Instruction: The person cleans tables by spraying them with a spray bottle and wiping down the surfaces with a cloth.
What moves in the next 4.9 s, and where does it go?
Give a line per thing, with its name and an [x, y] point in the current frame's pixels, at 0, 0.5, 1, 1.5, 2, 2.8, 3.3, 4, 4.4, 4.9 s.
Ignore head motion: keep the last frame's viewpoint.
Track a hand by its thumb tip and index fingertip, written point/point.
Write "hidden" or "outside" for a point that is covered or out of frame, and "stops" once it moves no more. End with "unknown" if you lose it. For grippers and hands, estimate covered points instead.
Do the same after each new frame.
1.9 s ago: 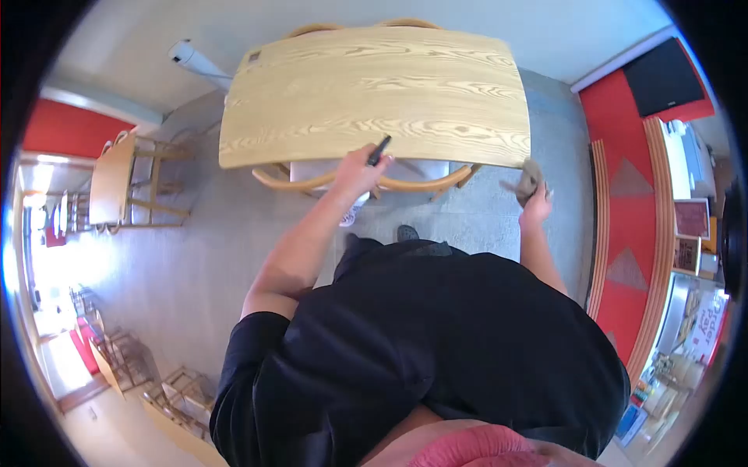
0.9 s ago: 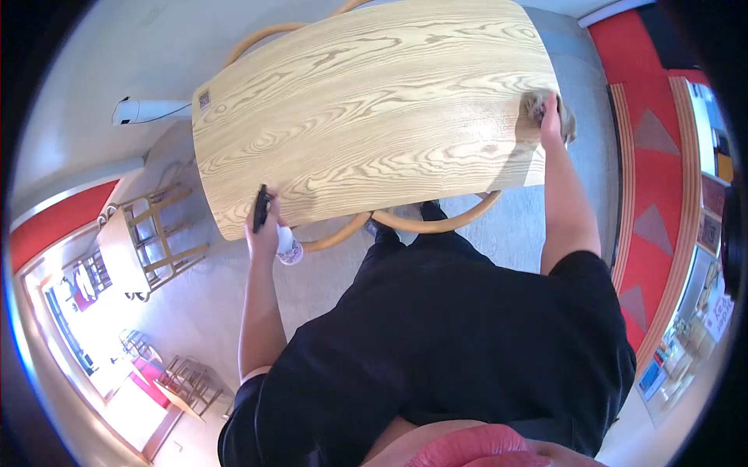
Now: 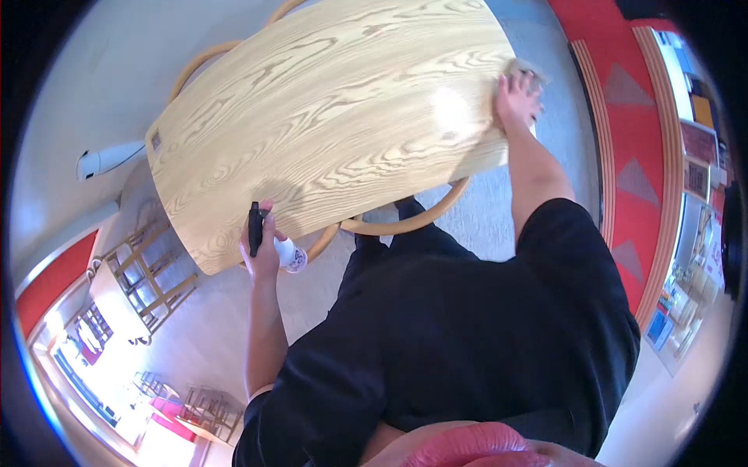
white spray bottle with black nozzle: [278, 245] [268, 224] [298, 201] [371, 141] [253, 259] [293, 324] [285, 330] [309, 344] [316, 340] [314, 338]
gray-brown cleaning cloth: [518, 91] [434, 150] [347, 114] [494, 76] [276, 75] [391, 114] [517, 108] [489, 29] [267, 79] [433, 75]
left hand: [270, 216]/[268, 205] [249, 184]/[251, 175] [274, 155]/[279, 152] [386, 89]/[383, 99] [220, 235]/[225, 234] [256, 312]/[263, 313] [249, 317]/[258, 318] [271, 338]/[280, 338] [276, 337]/[285, 335] [280, 332]/[289, 331]
right hand: [501, 76]/[515, 67] [432, 164]/[427, 148] [342, 134]/[336, 101] [488, 78]/[504, 57] [268, 94]/[261, 73] [389, 132]/[384, 110] [507, 102]/[519, 82] [470, 20]/[488, 5] [266, 99]/[258, 81] [420, 74]/[428, 53]

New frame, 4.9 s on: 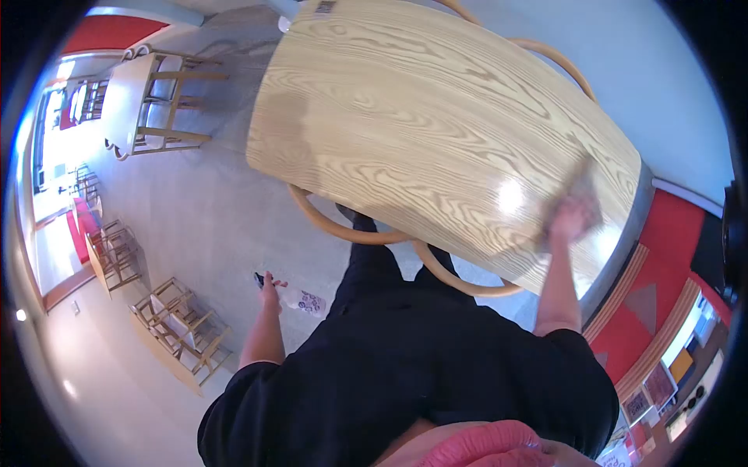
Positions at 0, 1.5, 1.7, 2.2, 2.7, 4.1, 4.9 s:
white spray bottle with black nozzle: [291, 298] [240, 253] [239, 241] [236, 235] [245, 231] [238, 243] [260, 230]
gray-brown cleaning cloth: [573, 208] [260, 93] [285, 153] [482, 161] [403, 172] [522, 122] [326, 150]
left hand: [266, 269]/[272, 273] [234, 232]/[234, 231] [235, 219]/[235, 216] [237, 211]/[236, 208] [234, 205]/[235, 205] [239, 220]/[236, 217] [259, 207]/[258, 204]
right hand: [566, 198]/[584, 191] [241, 106]/[240, 86] [271, 176]/[265, 153] [456, 133]/[491, 135] [380, 186]/[385, 168] [506, 83]/[523, 102] [305, 183]/[305, 150]

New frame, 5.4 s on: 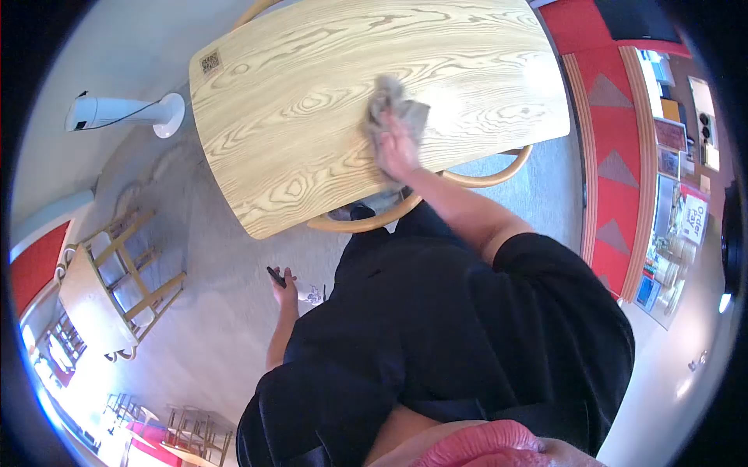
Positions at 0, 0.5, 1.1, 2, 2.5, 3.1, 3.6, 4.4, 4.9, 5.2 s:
white spray bottle with black nozzle: [300, 291] [297, 280] [303, 287] [346, 269] [360, 281] [328, 283] [302, 295] [323, 317] [382, 357] [341, 373]
gray-brown cleaning cloth: [395, 126] [379, 120] [302, 168] [399, 84] [550, 122] [547, 84] [277, 24] [351, 170] [395, 145] [245, 228]
left hand: [288, 266]/[277, 265] [283, 260]/[275, 260] [294, 270]/[283, 267] [321, 249]/[318, 256] [342, 254]/[333, 259] [299, 269]/[299, 274] [283, 284]/[278, 286] [299, 316]/[294, 320] [366, 348]/[360, 351] [324, 371]/[323, 368]
right hand: [385, 135]/[385, 113] [454, 87]/[458, 77] [293, 180]/[275, 161] [402, 83]/[390, 64] [551, 111]/[562, 103] [547, 64]/[560, 70] [250, 20]/[258, 1] [359, 208]/[331, 188] [406, 182]/[389, 157] [256, 256]/[227, 242]

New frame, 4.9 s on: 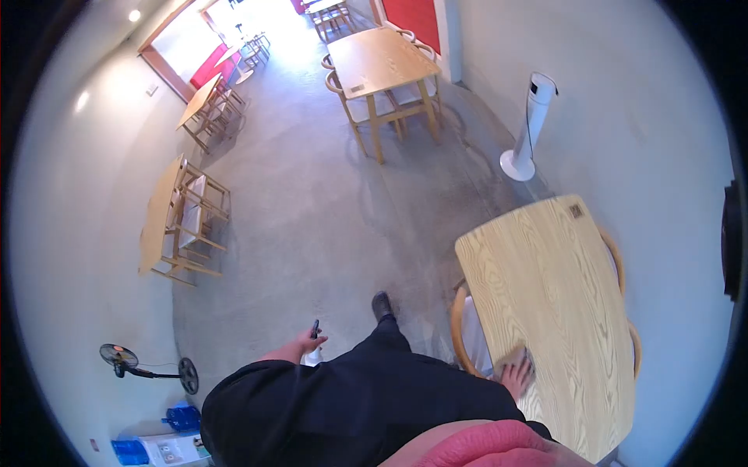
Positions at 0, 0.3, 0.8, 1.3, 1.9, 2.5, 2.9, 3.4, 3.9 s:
white spray bottle with black nozzle: [313, 350] [297, 304] [266, 204] [285, 106] [317, 80] [307, 56] [315, 55] [305, 46] [313, 44]
gray-brown cleaning cloth: [514, 369] [470, 250] [435, 230] [390, 140] [358, 149] [373, 82] [350, 72] [382, 70] [342, 49]
left hand: [330, 337]/[320, 329] [306, 289]/[302, 287] [268, 191]/[266, 184] [288, 98]/[291, 93] [334, 67]/[335, 71] [323, 48]/[322, 52] [328, 46]/[329, 50] [315, 41]/[314, 44] [319, 36]/[319, 39]
right hand: [490, 379]/[510, 364] [452, 257]/[468, 236] [426, 222]/[427, 230] [388, 137]/[391, 144] [360, 145]/[362, 150] [373, 75]/[378, 86] [351, 64]/[356, 72] [385, 66]/[393, 67] [334, 50]/[336, 47]

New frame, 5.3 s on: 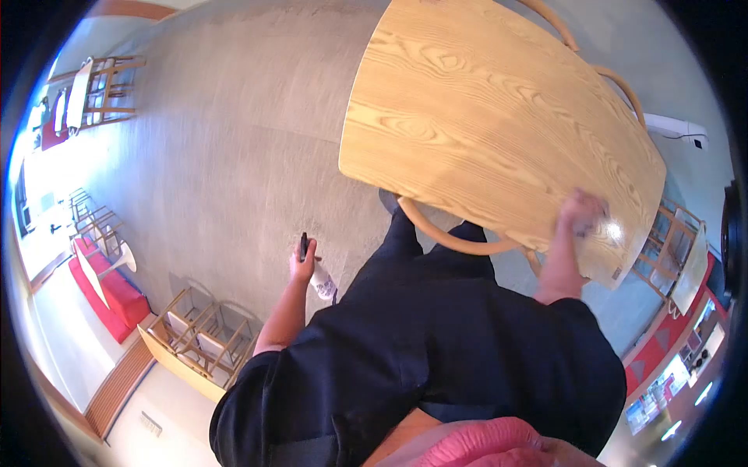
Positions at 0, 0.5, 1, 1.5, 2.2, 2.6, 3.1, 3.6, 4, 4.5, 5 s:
white spray bottle with black nozzle: [317, 272] [336, 259] [349, 279] [335, 265] [319, 291] [328, 268] [355, 253] [342, 267] [358, 270] [370, 254] [338, 234]
gray-brown cleaning cloth: [584, 212] [403, 27] [561, 56] [533, 40] [423, 2] [407, 151] [618, 240] [505, 92] [648, 161] [632, 259] [537, 180]
left hand: [316, 240]/[312, 240] [332, 232]/[328, 230] [349, 247]/[344, 247] [323, 236]/[321, 235] [311, 264]/[307, 265] [323, 239]/[313, 238] [352, 221]/[344, 218] [343, 236]/[333, 237] [356, 239]/[346, 240] [374, 227]/[365, 230] [361, 213]/[351, 214]
right hand: [580, 188]/[598, 197] [371, 32]/[380, 8] [544, 31]/[564, 33] [513, 32]/[528, 18] [401, 9]/outside [405, 185]/[386, 157] [611, 225]/[627, 228] [486, 103]/[494, 74] [652, 138]/[659, 138] [635, 246]/[643, 249] [522, 192]/[543, 169]

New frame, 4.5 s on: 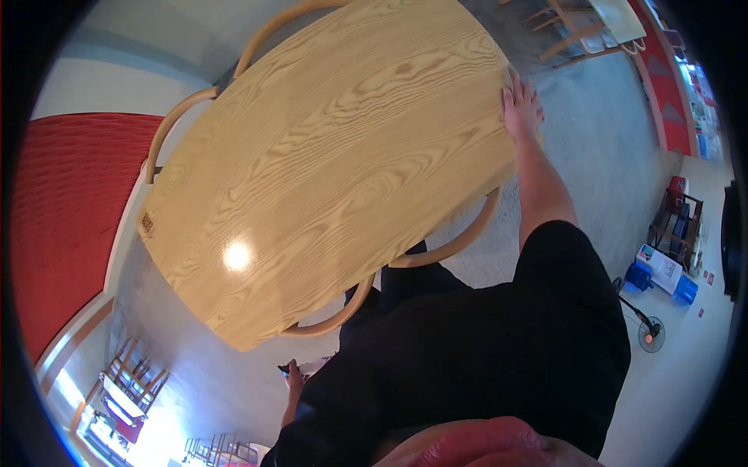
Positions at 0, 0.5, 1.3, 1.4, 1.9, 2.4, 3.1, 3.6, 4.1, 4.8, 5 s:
white spray bottle with black nozzle: [310, 369] [280, 379] [302, 372] [301, 371] [312, 373] [326, 376] [332, 382] [318, 377] [341, 387] [321, 386] [323, 384]
gray-brown cleaning cloth: [518, 103] [295, 249] [461, 179] [379, 221] [491, 132] [211, 192] [333, 158] [161, 200] [189, 165] [216, 331] [257, 335]
left hand: [292, 356]/[295, 359] [277, 359]/[277, 361] [285, 362]/[284, 362] [285, 361]/[283, 360] [288, 373]/[289, 374] [313, 369]/[305, 368] [316, 381]/[314, 383] [306, 376]/[301, 375] [329, 388]/[328, 391] [310, 386]/[306, 388] [309, 384]/[302, 385]
right hand: [503, 89]/[517, 75] [301, 269]/[281, 246] [432, 192]/[447, 163] [368, 260]/[359, 225] [465, 131]/[480, 108] [201, 216]/[188, 190] [313, 171]/[324, 140] [155, 218]/[144, 200] [171, 177]/[171, 153] [225, 350]/[216, 347] [274, 350]/[261, 349]

